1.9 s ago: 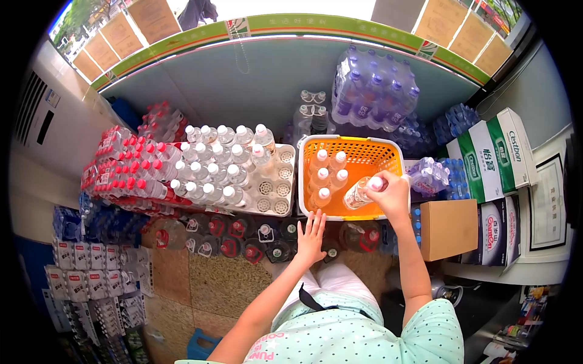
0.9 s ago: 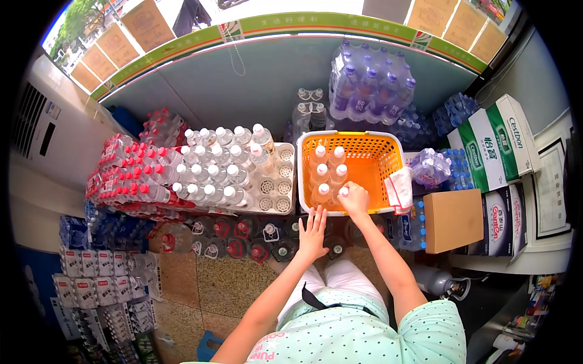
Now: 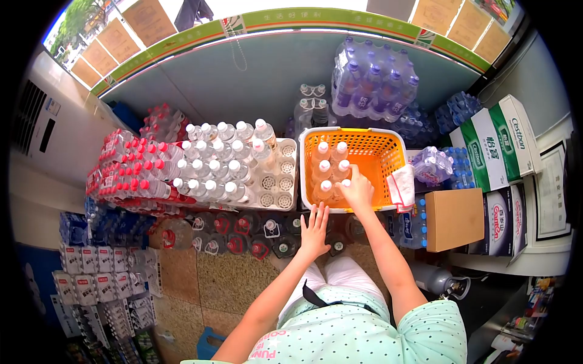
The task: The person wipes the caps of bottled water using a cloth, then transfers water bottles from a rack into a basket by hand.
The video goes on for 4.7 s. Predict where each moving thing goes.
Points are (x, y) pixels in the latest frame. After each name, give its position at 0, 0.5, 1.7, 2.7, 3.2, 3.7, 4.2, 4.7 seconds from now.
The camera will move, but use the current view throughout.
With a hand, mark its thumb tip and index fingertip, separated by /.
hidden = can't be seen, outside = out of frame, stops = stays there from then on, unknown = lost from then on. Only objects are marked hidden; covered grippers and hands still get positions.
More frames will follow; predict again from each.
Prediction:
clear bottle with pale pink cap: (263, 154) (263, 154) (264, 152) (373, 151) (358, 155) stops
right hand: (339, 185)/(350, 170) (271, 160)/(271, 142) (264, 142)/(269, 133) (373, 143)/(381, 138) (358, 152)/(363, 148) (357, 149)/(360, 146) (345, 141)/(357, 123) (267, 138)/(267, 119)

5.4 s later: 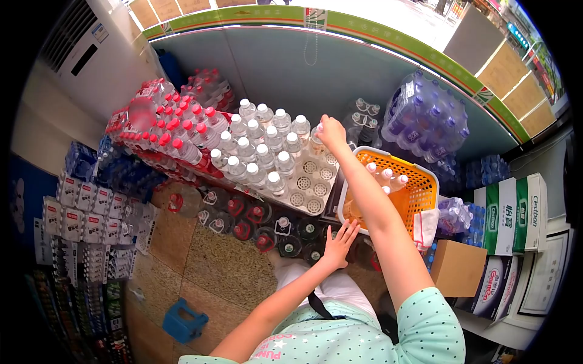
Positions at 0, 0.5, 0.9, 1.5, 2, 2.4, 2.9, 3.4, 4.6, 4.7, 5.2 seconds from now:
clear bottle with pale pink cap: (316, 140) (316, 142) (320, 142) (343, 116) (430, 200) (410, 215) (394, 202) stops
left hand: (344, 264)/(356, 227) (344, 265)/(357, 226) (343, 264)/(357, 226) (345, 264)/(358, 226) (344, 264)/(358, 226) (343, 264)/(357, 226) (342, 264)/(357, 226) (342, 264)/(357, 226) (314, 234)/(302, 204) (300, 230)/(285, 200) unknown
right hand: (316, 134)/(322, 123) (316, 135)/(321, 126) (321, 137)/(326, 131) (348, 102)/(358, 96) (439, 186)/(448, 180) (416, 210)/(423, 208) (397, 200)/(403, 198) (397, 197)/(400, 194) (306, 204)/(309, 189) (289, 202)/(292, 185) (269, 183)/(277, 172)

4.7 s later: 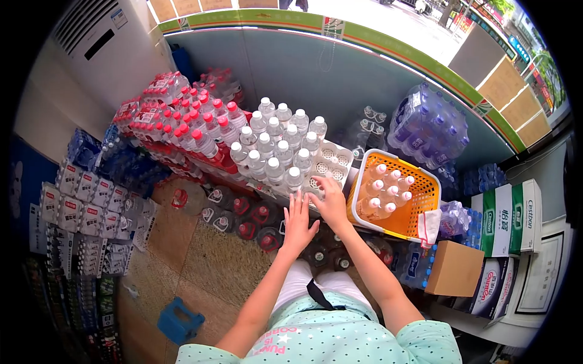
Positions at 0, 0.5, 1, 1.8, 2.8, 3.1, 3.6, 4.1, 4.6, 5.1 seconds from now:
clear water bottle with white cap: (295, 180) (294, 179) (300, 174) (426, 213) (415, 196) (414, 192) stops
right hand: (311, 194)/(315, 178) (288, 178)/(297, 168) (296, 168)/(306, 164) (439, 206)/(448, 205) (418, 194)/(422, 190) (417, 190)/(420, 186) (417, 187)/(420, 183) (421, 198)/(428, 185) (389, 190)/(394, 182) (321, 178)/(324, 167)

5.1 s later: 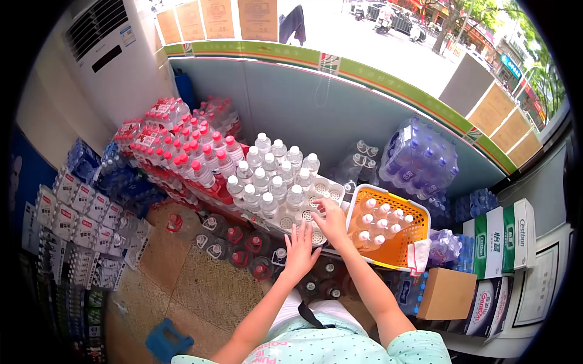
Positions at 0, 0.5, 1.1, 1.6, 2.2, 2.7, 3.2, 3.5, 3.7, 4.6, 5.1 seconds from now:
clear water bottle with white cap: (295, 197) (294, 197) (296, 198) (361, 213) (424, 242) (408, 240) (408, 231) stops
right hand: (312, 214)/(315, 203) (292, 197)/(299, 185) (295, 194)/(305, 189) (366, 204)/(377, 201) (432, 236)/(439, 235) (416, 237)/(420, 234) (413, 229)/(418, 226) (413, 228)/(419, 224) (412, 229)/(418, 225) (411, 235)/(424, 224) (374, 215)/(382, 205)

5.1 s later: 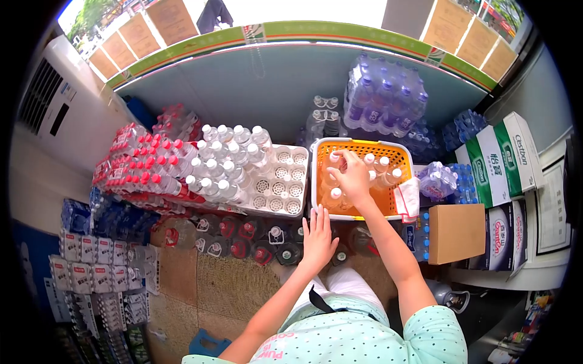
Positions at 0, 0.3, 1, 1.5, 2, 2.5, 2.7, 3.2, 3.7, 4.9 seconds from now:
clear water bottle with white cap: (257, 156) (257, 156) (255, 156) (257, 156) (293, 160) (386, 183) (396, 191) (384, 190) (379, 186) (382, 181)
left hand: (337, 239)/(324, 210) (307, 234)/(290, 209) (267, 234)/(245, 212) unknown
right hand: (329, 170)/(335, 156) (271, 175)/(273, 161) (252, 157)/(253, 143) (251, 155)/(257, 146) (288, 149)/(300, 142) (390, 174)/(402, 168) (401, 183)/(412, 179) (386, 186)/(395, 182) (381, 182)/(388, 179) (383, 183)/(391, 172)

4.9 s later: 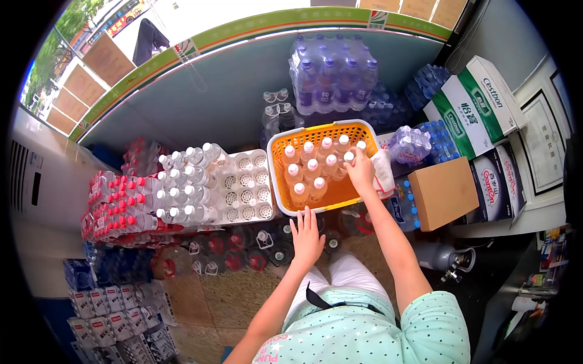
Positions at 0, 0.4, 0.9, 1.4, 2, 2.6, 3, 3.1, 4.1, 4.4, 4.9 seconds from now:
clear water bottle with white cap: (199, 214) (199, 214) (199, 214) (196, 215) (191, 217) (237, 191) (330, 179) (343, 178) (336, 186) stops
left hand: (322, 237)/(311, 210) (302, 226)/(291, 206) (249, 240)/(233, 227) (222, 251)/(206, 240) (221, 253)/(207, 241) unknown
right hand: (345, 165)/(352, 152) (295, 176)/(297, 165) (204, 218)/(201, 207) (192, 216)/(189, 205) (186, 215)/(188, 205) (228, 186)/(236, 174) (331, 169)/(343, 158) (345, 169)/(356, 159) (336, 182)/(341, 178) (334, 182)/(339, 177) (332, 183)/(338, 173)

